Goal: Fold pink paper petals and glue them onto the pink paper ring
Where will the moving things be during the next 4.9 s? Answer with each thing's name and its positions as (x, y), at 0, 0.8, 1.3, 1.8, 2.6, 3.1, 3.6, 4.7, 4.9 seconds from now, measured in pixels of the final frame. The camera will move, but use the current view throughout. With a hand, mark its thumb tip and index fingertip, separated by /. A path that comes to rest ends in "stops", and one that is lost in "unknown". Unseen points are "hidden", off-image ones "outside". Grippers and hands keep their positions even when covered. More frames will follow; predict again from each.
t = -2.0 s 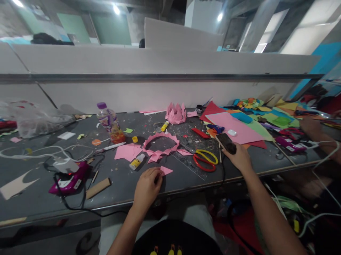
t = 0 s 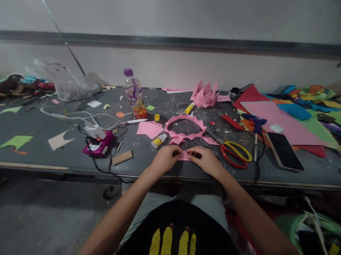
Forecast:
folded pink paper petal: (184, 156) (183, 156) (183, 155) (183, 156) (185, 155) (185, 156) (185, 155) (194, 146) (193, 148)
folded pink paper petal: (176, 141) (176, 141) (176, 141) (176, 141) (176, 141) (176, 141) (176, 141) (182, 146) (182, 147)
right hand: (188, 155)/(185, 154) (190, 159)/(182, 159) (186, 153)/(182, 154) (189, 159)/(183, 159) (189, 159)/(184, 160) (195, 163)/(185, 159) (186, 158)/(185, 151) (196, 149)/(194, 147) (195, 151)/(193, 149)

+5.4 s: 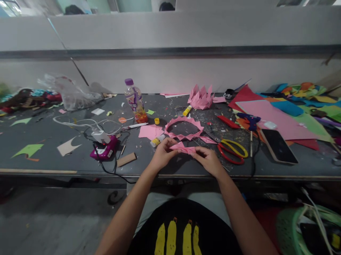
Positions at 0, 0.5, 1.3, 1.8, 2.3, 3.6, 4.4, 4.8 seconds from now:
left hand: (182, 151)/(176, 145) (184, 153)/(180, 146) (183, 151)/(175, 148) (182, 151)/(177, 145) (183, 151)/(178, 146) (185, 153)/(183, 155) stops

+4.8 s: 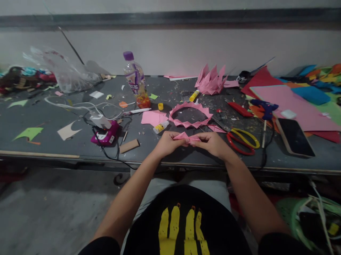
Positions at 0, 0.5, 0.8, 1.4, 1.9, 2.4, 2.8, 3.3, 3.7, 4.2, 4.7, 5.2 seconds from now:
folded pink paper petal: (194, 139) (193, 138) (197, 134) (195, 131) (192, 133) (188, 134) (188, 134) (188, 135) (188, 133) (205, 124) (196, 130) (193, 133)
folded pink paper petal: (182, 137) (181, 136) (181, 133) (181, 130) (184, 131) (184, 135) (184, 135) (184, 135) (184, 133) (184, 131) (182, 131) (181, 132)
left hand: (189, 141)/(188, 143) (191, 138)/(189, 140) (189, 135)/(186, 138) (186, 131)/(186, 134) (186, 131)/(189, 135) (191, 137)/(193, 139) (191, 137)/(193, 139) (190, 136)/(193, 138) (190, 136)/(192, 138) (188, 132)/(189, 135) (189, 134)/(189, 135) (189, 134)/(187, 139)
right hand: (191, 143)/(187, 142) (191, 140)/(188, 140) (197, 134)/(196, 137) (197, 133)/(194, 131) (193, 133)/(192, 131) (189, 135)/(188, 133) (191, 135)/(189, 135) (190, 136)/(188, 134) (190, 135)/(188, 133) (208, 126)/(207, 125) (201, 131)/(199, 130) (197, 134)/(195, 132)

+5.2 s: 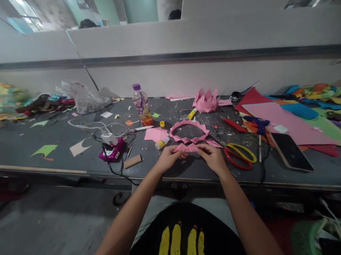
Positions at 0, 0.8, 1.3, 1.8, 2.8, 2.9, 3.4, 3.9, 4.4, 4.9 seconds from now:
folded pink paper petal: (192, 148) (194, 152) (192, 154) (191, 155) (194, 155) (196, 150) (203, 146) stops
folded pink paper petal: (181, 148) (184, 151) (184, 151) (182, 154) (186, 153) (187, 150) (179, 148) stops
pink paper square: (156, 135) (156, 135) (156, 135) (156, 135) (156, 135) (156, 135) (157, 134) (149, 132) (179, 144) (190, 162)
left hand: (187, 150)/(187, 154) (189, 153)/(189, 157) (188, 153)/(189, 158) (189, 157)/(190, 157) (187, 152)/(191, 155) (186, 151)/(189, 154) (154, 135)/(152, 132) (145, 132)/(145, 127) (174, 142)/(170, 142) (178, 158)/(183, 158)
right hand: (195, 149)/(194, 148) (192, 153)/(189, 152) (191, 155)/(188, 154) (190, 157)/(188, 156) (192, 153)/(189, 154) (196, 149)/(193, 150) (203, 147)/(200, 142) (204, 147)/(200, 144) (194, 151)/(194, 143) (198, 160)/(189, 158)

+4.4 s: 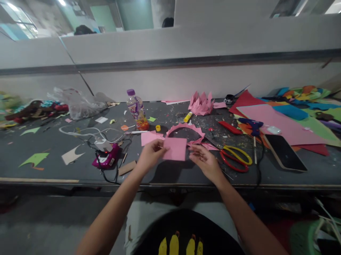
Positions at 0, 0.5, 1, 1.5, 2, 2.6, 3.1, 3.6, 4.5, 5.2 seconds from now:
pink paper square: (175, 149) (187, 167) (186, 168) (187, 168) (187, 169) (187, 169) (188, 169) (187, 169) (187, 177) (176, 149)
left hand: (169, 147)/(166, 147) (175, 163)/(179, 163) (174, 168)/(180, 168) (177, 172)/(179, 170) (178, 173)/(179, 173) (179, 174)/(180, 173) (178, 175)/(187, 168) (172, 175)/(180, 165) (176, 163)/(180, 168) (178, 150)/(175, 150)
right hand: (190, 156)/(189, 147) (194, 164)/(186, 163) (199, 170)/(188, 170) (200, 170)/(190, 172) (199, 171)/(190, 173) (199, 171)/(191, 173) (198, 171)/(191, 175) (201, 169)/(192, 172) (192, 173)/(189, 178) (227, 156)/(230, 152)

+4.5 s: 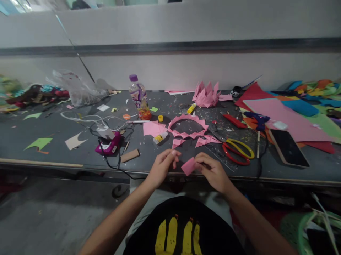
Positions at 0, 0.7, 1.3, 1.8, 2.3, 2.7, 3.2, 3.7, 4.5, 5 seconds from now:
red and yellow scissors: (232, 148) (230, 146) (235, 147) (192, 162) (193, 165) (193, 164) (231, 145) (237, 145) (236, 150) (236, 150)
pink paper square: (189, 166) (179, 139) (178, 140) (171, 138) (171, 139) (171, 139) (173, 140) (179, 143) (181, 153) (186, 160)
left hand: (178, 152)/(182, 158) (180, 140)/(177, 141) (181, 141)/(177, 142) (174, 138)/(171, 142) (174, 139)/(170, 143) (174, 140)/(170, 143) (176, 140)/(174, 144) (172, 142)/(176, 142) (176, 144)/(174, 149) (183, 153)/(181, 155)
right hand: (194, 163)/(191, 168) (228, 149)/(232, 146) (226, 152)/(229, 146) (196, 175)/(181, 162) (186, 174)/(183, 161) (185, 172)/(184, 168) (227, 148)/(231, 143) (232, 149)/(238, 146) (183, 153)/(187, 146) (190, 154)/(186, 146)

